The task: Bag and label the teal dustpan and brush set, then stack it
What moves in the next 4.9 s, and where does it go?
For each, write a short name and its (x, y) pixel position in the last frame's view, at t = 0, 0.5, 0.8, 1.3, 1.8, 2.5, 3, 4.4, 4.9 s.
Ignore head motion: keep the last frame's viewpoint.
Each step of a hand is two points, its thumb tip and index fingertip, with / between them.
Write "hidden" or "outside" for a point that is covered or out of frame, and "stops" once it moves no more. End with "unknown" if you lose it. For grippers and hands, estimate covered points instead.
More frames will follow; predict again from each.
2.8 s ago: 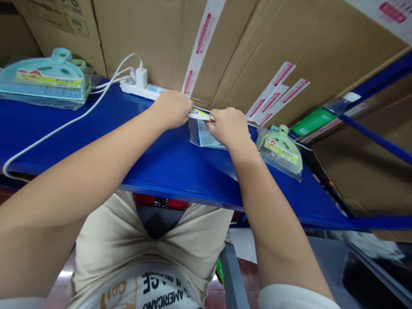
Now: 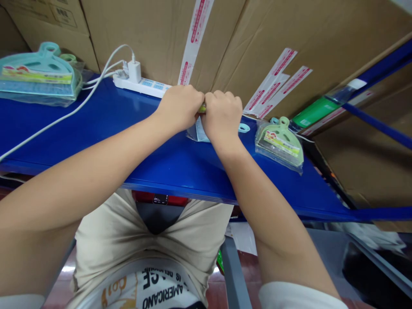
yellow paper label: (202, 108) (198, 111) (197, 110) (192, 103) (170, 129) (193, 116) (184, 108) (185, 121) (189, 127)
left hand: (192, 112)/(196, 110) (183, 112)/(188, 115) (183, 108)/(184, 109) (164, 81)/(165, 80) (189, 110)/(192, 105) (197, 101)/(193, 96) (182, 106)/(186, 96) (187, 117)/(192, 107) (190, 121)/(187, 110)
right hand: (205, 104)/(200, 104) (203, 112)/(201, 116) (205, 111)/(204, 115) (212, 112)/(211, 117) (207, 106)/(209, 110) (189, 101)/(194, 107) (199, 118)/(205, 121) (199, 116)/(201, 121) (190, 119)/(192, 125)

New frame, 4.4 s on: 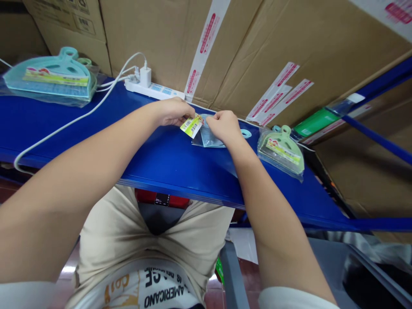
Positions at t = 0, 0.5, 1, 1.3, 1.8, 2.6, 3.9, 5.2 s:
yellow paper label: (192, 125) (195, 130) (200, 129) (203, 129) (206, 130) (207, 131) (208, 127) (209, 131)
left hand: (194, 121)/(199, 112) (197, 125)/(195, 115) (196, 128)/(192, 114) (195, 125)/(193, 112) (198, 131)/(197, 116) (200, 125)/(198, 114) (200, 123)/(197, 112) (179, 132)/(181, 120)
right hand: (205, 121)/(207, 126) (197, 123)/(199, 129) (237, 117)/(235, 121) (235, 117)/(234, 121) (239, 121)/(238, 124) (226, 127)/(227, 132) (225, 128)/(225, 133) (236, 136)/(234, 132)

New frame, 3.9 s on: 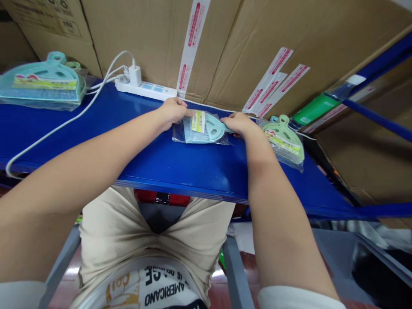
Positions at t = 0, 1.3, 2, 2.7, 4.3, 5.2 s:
teal dustpan and brush set in clear bag: (205, 127) (205, 129) (213, 125) (193, 97) (24, 90) (24, 90)
yellow paper label: (198, 122) (200, 127) (208, 123) (187, 91) (7, 89) (7, 89)
green dustpan and brush set in clear bag: (284, 142) (284, 142) (284, 142) (284, 142) (284, 142) (269, 136)
left hand: (193, 119)/(189, 108) (171, 130)/(173, 118) (179, 109)/(176, 108) (146, 93)/(149, 75) (64, 102)/(60, 95) (184, 125)/(186, 128)
right hand: (219, 122)/(220, 128) (231, 130)/(228, 126) (239, 121)/(239, 114) (216, 88)/(219, 82) (275, 100)/(273, 100) (275, 124)/(276, 122)

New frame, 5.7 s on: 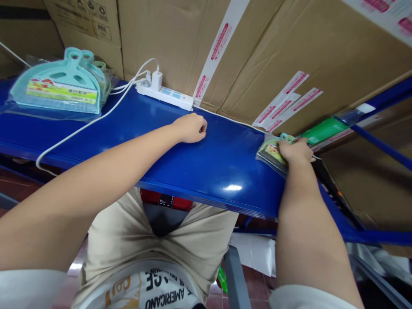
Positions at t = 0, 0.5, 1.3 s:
green dustpan and brush set in clear bag: (275, 152) (234, 135) (220, 129)
left hand: (201, 135)/(202, 138) (202, 126)/(202, 126) (199, 117)/(195, 127)
right hand: (277, 142)/(284, 140) (248, 135)/(262, 130) (241, 128)/(244, 127)

